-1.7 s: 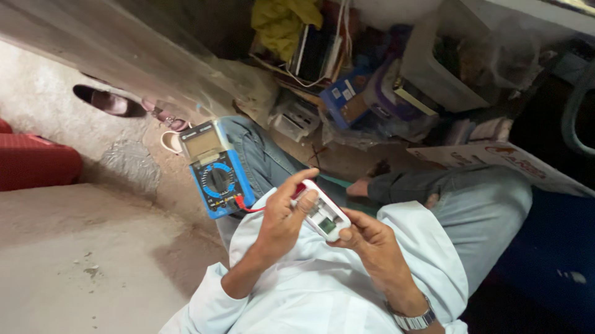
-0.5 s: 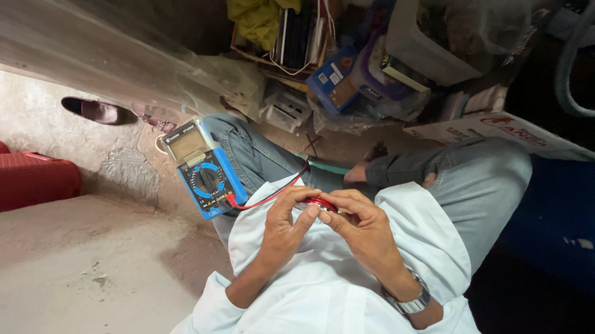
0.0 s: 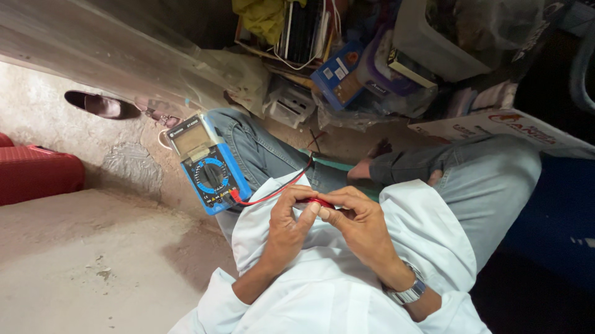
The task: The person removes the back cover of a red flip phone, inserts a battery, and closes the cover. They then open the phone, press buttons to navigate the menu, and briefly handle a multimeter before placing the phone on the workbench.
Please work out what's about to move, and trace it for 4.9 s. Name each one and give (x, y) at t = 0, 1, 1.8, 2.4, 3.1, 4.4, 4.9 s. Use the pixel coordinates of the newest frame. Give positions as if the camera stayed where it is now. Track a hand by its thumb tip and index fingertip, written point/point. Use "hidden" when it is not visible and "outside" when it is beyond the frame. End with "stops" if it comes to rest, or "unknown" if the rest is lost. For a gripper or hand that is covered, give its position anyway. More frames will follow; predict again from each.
red and white flip phone: (318, 202) (311, 155) (322, 167) (329, 155) (314, 156) (324, 145) (319, 151)
yellow and white phone battery: hidden outside outside outside outside (342, 163) (318, 162)
left hand: (316, 205)/(315, 196) (301, 160)/(308, 147) (322, 161)/(320, 149) (323, 174)/(325, 150) (285, 152)/(327, 153) (305, 148)/(320, 112) (299, 159)/(309, 112)
right hand: (320, 212)/(317, 199) (347, 147)/(345, 136) (341, 144)/(327, 139) (354, 132)/(339, 130) outside (365, 179)/(360, 158) (341, 185)/(330, 167)

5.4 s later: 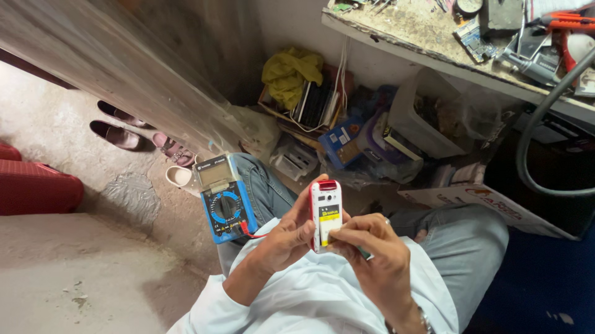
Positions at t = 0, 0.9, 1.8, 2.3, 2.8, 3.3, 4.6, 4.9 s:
red and white flip phone: (326, 215) (322, 222) (320, 217) (324, 221) (321, 220) (326, 229) (340, 221) (342, 218)
yellow and white phone battery: (330, 225) (324, 230) (322, 223) (325, 228) (323, 225) (330, 233) (343, 229) (345, 225)
left hand: (309, 224)/(327, 178) (309, 232)/(322, 186) (312, 216)/(318, 184) (316, 223)/(324, 187) (315, 223)/(323, 186) (320, 232)/(329, 195) (330, 221)/(342, 186) (338, 220)/(344, 182)
right hand: (330, 245)/(333, 229) (321, 251)/(321, 229) (325, 245)/(325, 227) (329, 254)/(328, 228) (332, 245)/(322, 220) (335, 256)/(330, 232) (350, 252)/(352, 221) (346, 252)/(348, 219)

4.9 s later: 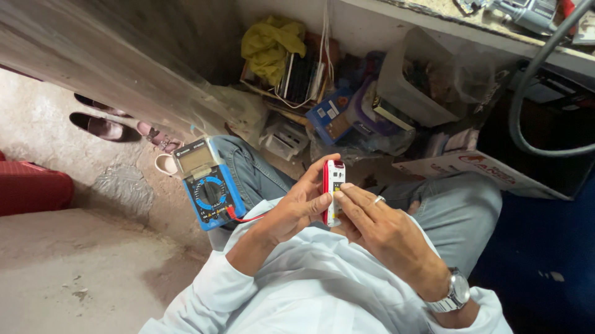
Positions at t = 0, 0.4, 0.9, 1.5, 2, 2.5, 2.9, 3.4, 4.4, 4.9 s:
red and white flip phone: (334, 193) (329, 185) (330, 185) (338, 189) (338, 190) (347, 150) (351, 154) (357, 134) (361, 143) (361, 143)
left hand: (329, 195)/(335, 156) (333, 190)/(319, 151) (337, 198)/(324, 150) (341, 207)/(335, 156) (321, 192)/(329, 166) (334, 176)/(341, 167) (340, 182)/(347, 182) (350, 187)/(355, 166) (346, 191)/(352, 168) (347, 192)/(352, 168)
right hand: (340, 226)/(339, 194) (333, 221)/(341, 195) (333, 220)/(335, 190) (340, 217)/(339, 184) (357, 208)/(346, 195) (360, 191)/(348, 177) (364, 181)/(356, 177) (365, 160)/(362, 160) (366, 165)/(362, 166) (366, 166)/(363, 166)

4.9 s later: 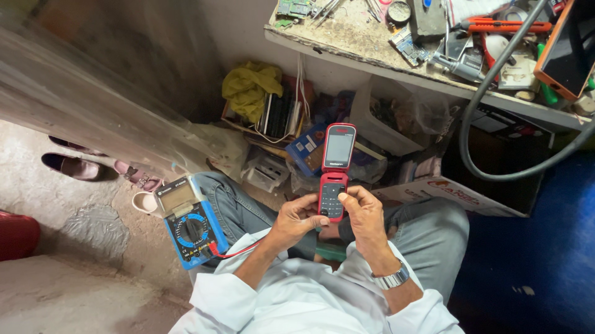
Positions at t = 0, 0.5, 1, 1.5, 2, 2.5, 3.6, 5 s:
red and white flip phone: (336, 173) (335, 174) (334, 174) (334, 175) (334, 175) (331, 168) (383, 131) (347, 120)
left hand: (325, 221)/(329, 197) (325, 222)/(329, 198) (325, 222)/(330, 200) (326, 223)/(330, 200) (325, 222)/(330, 198) (323, 216)/(328, 195) (196, 229)/(185, 228) (329, 143)/(338, 142)
right hand: (342, 195)/(339, 196) (341, 196)/(338, 196) (341, 195)/(337, 196) (341, 197)/(337, 196) (341, 197)/(337, 197) (337, 194)/(329, 196) (371, 164)/(371, 155) (344, 145)/(340, 137)

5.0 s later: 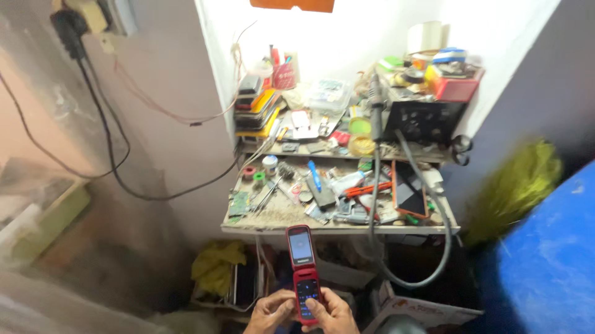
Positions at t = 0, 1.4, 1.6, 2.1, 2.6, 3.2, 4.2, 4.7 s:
red and white flip phone: (304, 272) (306, 287) stops
left hand: (294, 299)/(302, 295) (292, 323)/(300, 316) stops
right hand: (308, 297)/(304, 290) (314, 322)/(303, 317) stops

